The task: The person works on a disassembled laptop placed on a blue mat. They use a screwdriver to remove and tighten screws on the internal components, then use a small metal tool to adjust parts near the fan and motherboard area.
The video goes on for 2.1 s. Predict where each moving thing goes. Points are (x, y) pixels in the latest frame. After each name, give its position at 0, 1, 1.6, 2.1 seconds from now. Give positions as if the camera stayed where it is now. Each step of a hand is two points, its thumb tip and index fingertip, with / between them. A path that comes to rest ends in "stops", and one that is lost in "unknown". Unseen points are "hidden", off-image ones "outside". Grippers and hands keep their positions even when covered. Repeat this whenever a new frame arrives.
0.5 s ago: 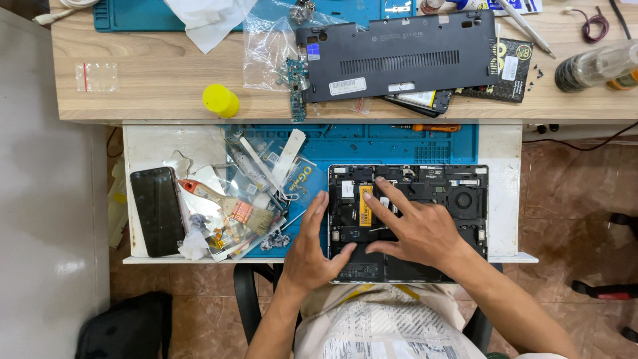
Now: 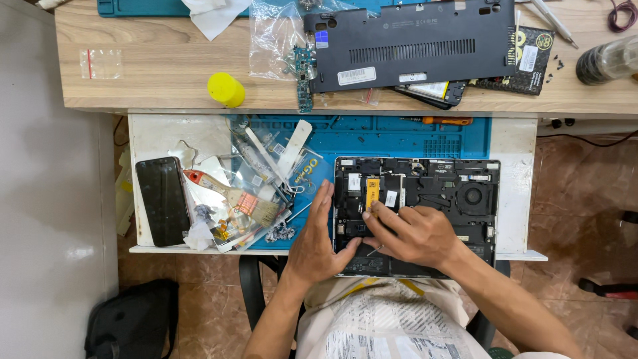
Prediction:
left hand: (360, 236)/(333, 194) (360, 239)/(337, 204) (347, 217)/(341, 193) (342, 188)/(335, 192)
right hand: (366, 235)/(366, 217) (369, 238)/(366, 232) stops

